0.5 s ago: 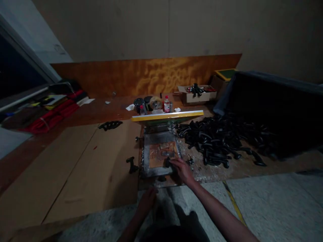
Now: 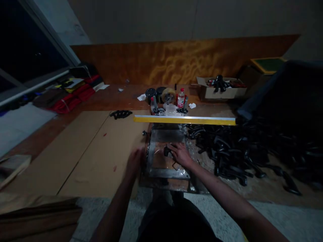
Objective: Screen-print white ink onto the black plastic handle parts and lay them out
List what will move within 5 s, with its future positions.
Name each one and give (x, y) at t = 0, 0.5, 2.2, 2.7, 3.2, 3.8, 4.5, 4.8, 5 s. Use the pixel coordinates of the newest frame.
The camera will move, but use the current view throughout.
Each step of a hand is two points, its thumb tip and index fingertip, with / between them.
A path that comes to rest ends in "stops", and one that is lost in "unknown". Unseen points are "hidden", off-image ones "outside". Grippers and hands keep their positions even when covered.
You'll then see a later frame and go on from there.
hinged aluminium printing screen: (181, 120) (175, 151) (177, 120) (177, 120) (177, 120) (177, 120) (172, 151) stops
small ink squeegee: hidden (171, 111) (171, 111) (171, 111) (171, 111) (171, 111) (171, 111) (167, 150) (170, 149)
black plastic handle: (168, 151) hidden (168, 149) hidden hidden hidden (128, 157) stops
left hand: (142, 147)/(145, 148) (151, 149)/(152, 148) (150, 131)/(157, 132) unknown
right hand: (171, 152)/(167, 147) (192, 130)/(191, 124) (174, 152)/(176, 151) (200, 136)/(197, 134) (208, 141)/(203, 142) (183, 150)/(175, 145) (181, 133)/(181, 124) (174, 151)/(171, 151) (176, 155)/(173, 155)

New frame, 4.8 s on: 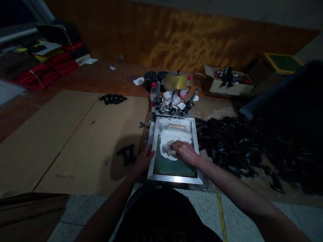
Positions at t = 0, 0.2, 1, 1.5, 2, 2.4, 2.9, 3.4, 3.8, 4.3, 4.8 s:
hinged aluminium printing screen: (175, 149) (175, 149) (194, 128) (188, 124) (188, 124) (195, 126) (174, 149) (175, 149) (179, 148) (197, 122) (197, 122)
small ink squeegee: (170, 149) (174, 149) (177, 106) (177, 106) (177, 106) (177, 106) (173, 130) (168, 148) (179, 105) stops
black plastic handle: hidden hidden (172, 148) (139, 154) (117, 158) stops
black plastic handle: hidden hidden hidden hidden (200, 139) (169, 147) hidden hidden hidden (171, 147) hidden
left hand: (154, 151)/(153, 144) (154, 151)/(152, 144) (150, 117)/(155, 116) unknown
right hand: (176, 149)/(173, 149) (178, 153)/(174, 153) (199, 127)/(199, 131) (172, 156)/(169, 156) (205, 144)/(198, 137) (177, 152)/(171, 147) (174, 134)/(173, 127) (175, 151)/(172, 151) (184, 120)/(184, 111) (175, 149)/(176, 147) (205, 137)/(202, 133)

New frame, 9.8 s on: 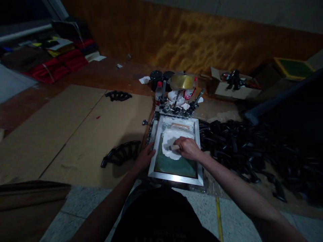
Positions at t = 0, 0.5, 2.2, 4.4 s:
hinged aluminium printing screen: (177, 149) (179, 148) hidden (179, 123)
small ink squeegee: (175, 147) (177, 125) stops
black plastic handle: (129, 149) (129, 149) (118, 144) (123, 106)
black plastic handle: (123, 151) (123, 151) (111, 145) (118, 106)
black plastic handle: (116, 154) (116, 154) (102, 145) (113, 105)
black plastic handle: (107, 160) (107, 160) (94, 145) (108, 105)
black plastic handle: hidden hidden (83, 147) (102, 105)
left hand: (156, 150)/(154, 143) (154, 143)/(155, 140) (103, 148)/(100, 153) (128, 146)/(127, 140)
right hand: (178, 152)/(174, 151) (183, 125)/(182, 114) (121, 162)/(120, 155) (215, 147)/(212, 142)

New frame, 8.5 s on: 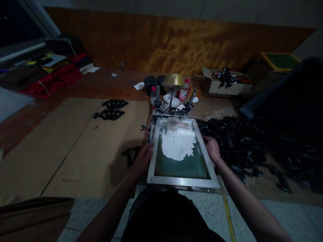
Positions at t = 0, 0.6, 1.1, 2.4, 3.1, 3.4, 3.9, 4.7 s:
hinged aluminium printing screen: (180, 150) (177, 150) (177, 151) (191, 127) (188, 143) (178, 151) (177, 151) (195, 132)
small ink squeegee: (173, 126) (175, 157) (171, 136) (176, 111) (176, 111) (176, 111) (174, 155) (177, 112)
black plastic handle: hidden hidden hidden (204, 140) hidden hidden hidden (173, 149)
left hand: (151, 149)/(153, 145) (155, 154)/(153, 148) (156, 153)/(153, 146) unknown
right hand: (201, 137)/(198, 134) (179, 157)/(175, 157) (173, 141)/(168, 132) (210, 140)/(206, 137) unknown

